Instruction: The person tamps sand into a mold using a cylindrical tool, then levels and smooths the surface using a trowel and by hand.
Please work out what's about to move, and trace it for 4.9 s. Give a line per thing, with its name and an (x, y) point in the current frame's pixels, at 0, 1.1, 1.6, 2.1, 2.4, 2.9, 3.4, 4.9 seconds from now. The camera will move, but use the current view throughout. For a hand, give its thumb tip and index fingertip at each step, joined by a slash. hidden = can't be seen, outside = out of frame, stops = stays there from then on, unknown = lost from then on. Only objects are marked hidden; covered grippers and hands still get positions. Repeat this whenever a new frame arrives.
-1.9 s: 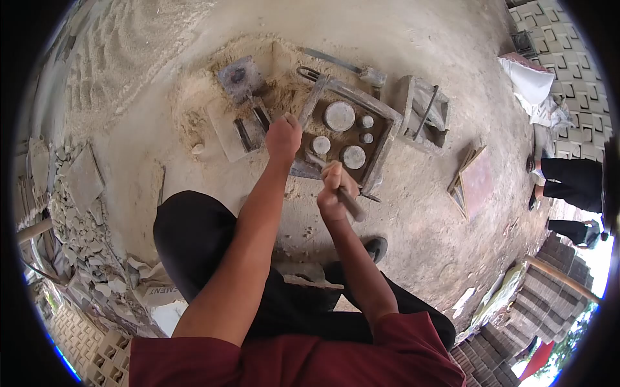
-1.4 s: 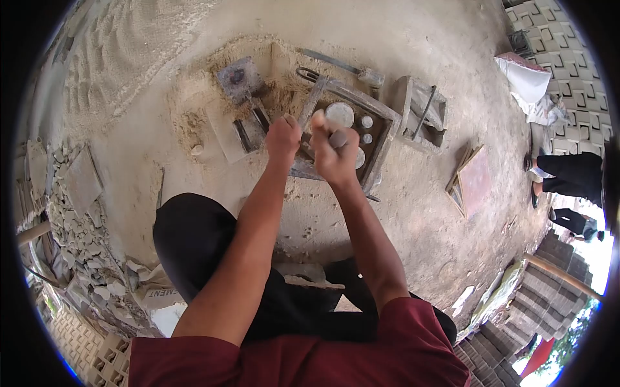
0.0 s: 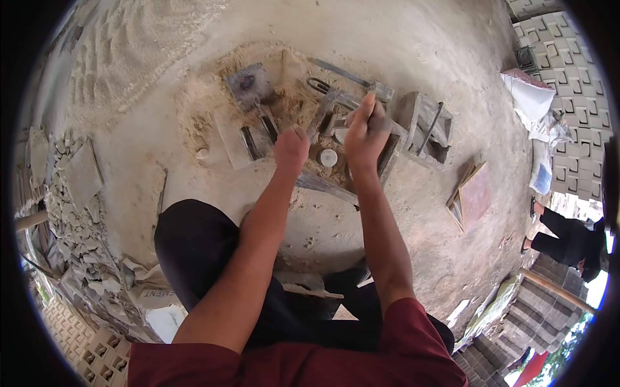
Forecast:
hammer with wooden handle: (356, 125) (368, 142) (371, 152) (356, 165) (343, 176) (335, 181) (370, 183) (369, 132)
left hand: (297, 125)/(297, 139) (273, 141)/(278, 151) (276, 138)/(281, 150) (283, 132)/(285, 144) (284, 135)/(289, 150) (285, 134)/(288, 146) stops
right hand: (369, 98)/(361, 118) (395, 117)/(373, 133) (402, 131)/(382, 144) (377, 140)/(357, 154) (352, 150)/(338, 166) (332, 168)/(336, 184) (358, 171)/(359, 196) (378, 105)/(362, 128)

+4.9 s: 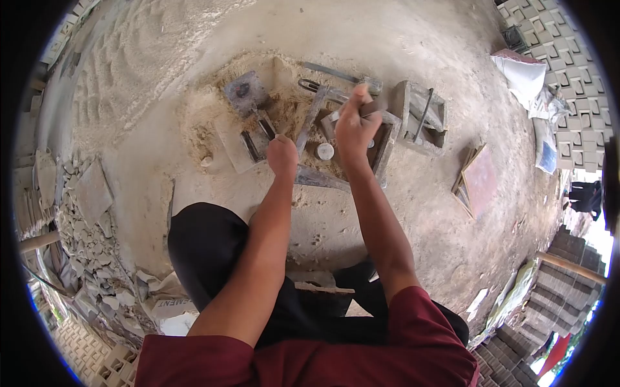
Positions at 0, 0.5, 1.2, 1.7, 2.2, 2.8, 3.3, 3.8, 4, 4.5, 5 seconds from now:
hammer with wooden handle: (353, 114) (359, 83) (336, 148) (334, 174) (335, 159) (359, 175) (382, 162) (356, 111) (354, 116) (359, 119) (366, 91)
right hand: (356, 88)/(347, 112) (358, 61)/(349, 87) (334, 121)/(324, 146) (329, 142)/(325, 167) (324, 131)/(323, 156) (352, 155)/(355, 180) (387, 138)/(371, 160) (363, 88)/(349, 114) (362, 88)/(349, 115) (366, 95)/(350, 120) (374, 64)/(358, 88)

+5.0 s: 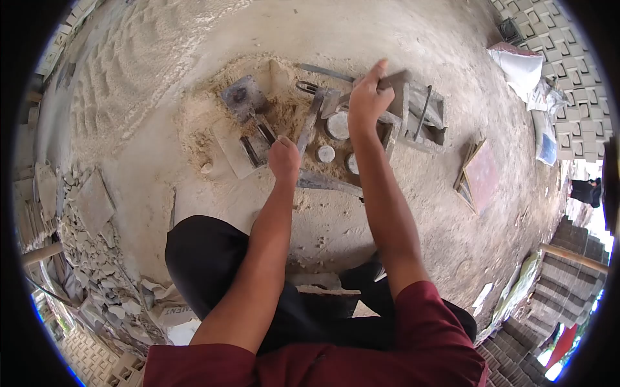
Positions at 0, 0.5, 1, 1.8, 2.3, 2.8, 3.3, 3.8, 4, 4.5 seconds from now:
hammer with wooden handle: (365, 92) (361, 106) (346, 132) (346, 134) (349, 118) (357, 99) (356, 95) (359, 92) (354, 101) (351, 111)
right hand: (372, 64)/(356, 89) (392, 81)/(374, 104) (354, 102)/(340, 121) (353, 109)/(345, 130) (365, 87)/(358, 115) (354, 78)/(350, 104) (365, 67)/(363, 90) (375, 65)/(370, 89) (363, 74)/(357, 99) (357, 84)/(353, 107)

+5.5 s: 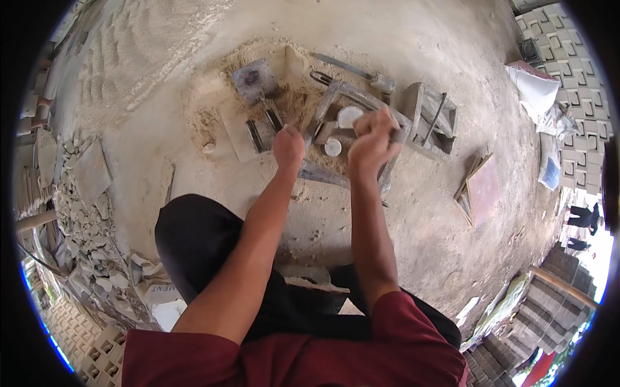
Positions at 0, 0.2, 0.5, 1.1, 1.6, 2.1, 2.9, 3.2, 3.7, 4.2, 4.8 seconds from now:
hammer with wooden handle: (360, 134) (348, 148) (357, 155) (341, 157) (348, 139) (351, 140) (362, 170) (366, 190) (396, 191) (410, 167) (390, 164)
square mold with round inserts: (354, 136) (355, 137) (352, 137) (354, 140) (354, 137) (356, 132) (356, 139) (355, 139) (359, 142) (359, 143) (346, 150)
left hand: (291, 124)/(294, 138) (290, 126)/(293, 139) (289, 125)/(290, 137) (289, 124)/(291, 136) (293, 125)/(293, 136) (292, 123)/(292, 133) (289, 120)/(289, 128) (288, 118)/(290, 129) (309, 119)/(302, 131) (320, 123)/(304, 128) (308, 144)/(299, 150)
right hand: (376, 110)/(368, 135) (367, 123)/(352, 145) (369, 134)/(356, 156) (349, 133)/(345, 158) (333, 133)/(347, 152) (330, 142)/(345, 156) (340, 174)/(356, 179) (347, 194)/(366, 194) (392, 165)/(390, 182) (408, 158)/(409, 163) (386, 162)/(387, 156)

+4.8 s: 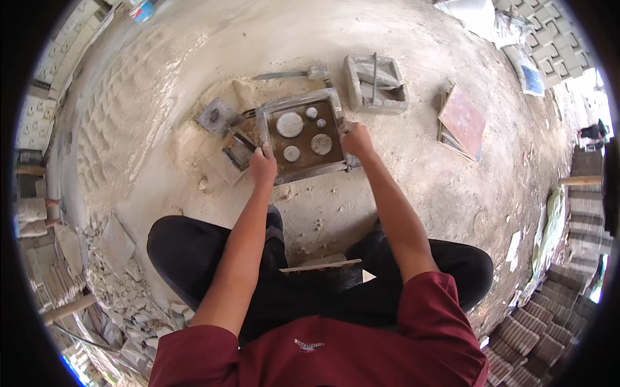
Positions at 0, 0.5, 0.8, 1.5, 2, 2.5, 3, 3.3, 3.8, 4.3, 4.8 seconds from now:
hammer with wooden handle: (347, 132) (370, 152) (368, 150) (371, 114) (340, 80) (330, 77) (331, 79) (337, 84) (340, 97) (346, 121) (349, 131)
left hand: (268, 144)/(267, 154) (265, 140)/(262, 145) (267, 139)/(264, 150) (260, 136)/(264, 149) (260, 136)/(266, 150) (260, 138)/(267, 154) (259, 136)/(265, 150) (258, 136)/(265, 151) (267, 131)/(265, 152) (266, 131)/(265, 152) (261, 133)/(269, 150)
right hand: (342, 131)/(341, 127) (344, 135)/(348, 119) (343, 131)/(347, 117) (369, 87)/(374, 115) (342, 53)/(343, 80) (326, 51)/(330, 72) (325, 56)/(329, 79) (332, 59)/(336, 81) (337, 75)/(339, 100) (346, 94)/(346, 119) (348, 103)/(347, 130)

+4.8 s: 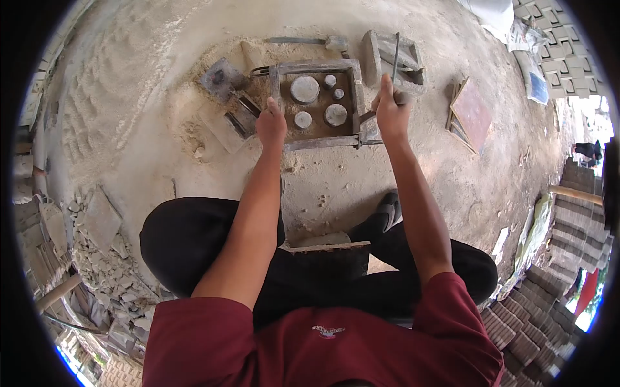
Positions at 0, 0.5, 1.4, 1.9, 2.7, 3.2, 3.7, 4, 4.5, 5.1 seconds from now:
hammer with wooden handle: (382, 108) (375, 113) (365, 49) (362, 49) (368, 72) (376, 87) (381, 112) (375, 118) (370, 78) (367, 54)
right hand: (385, 79)/(379, 107) (380, 88)/(375, 113) (363, 25)/(364, 45) (362, 29)/(362, 47) (362, 49)/(362, 72) (379, 64)/(372, 87) (386, 88)/(379, 112) (368, 97)/(367, 119) (369, 54)/(365, 74) (360, 34)/(360, 52)

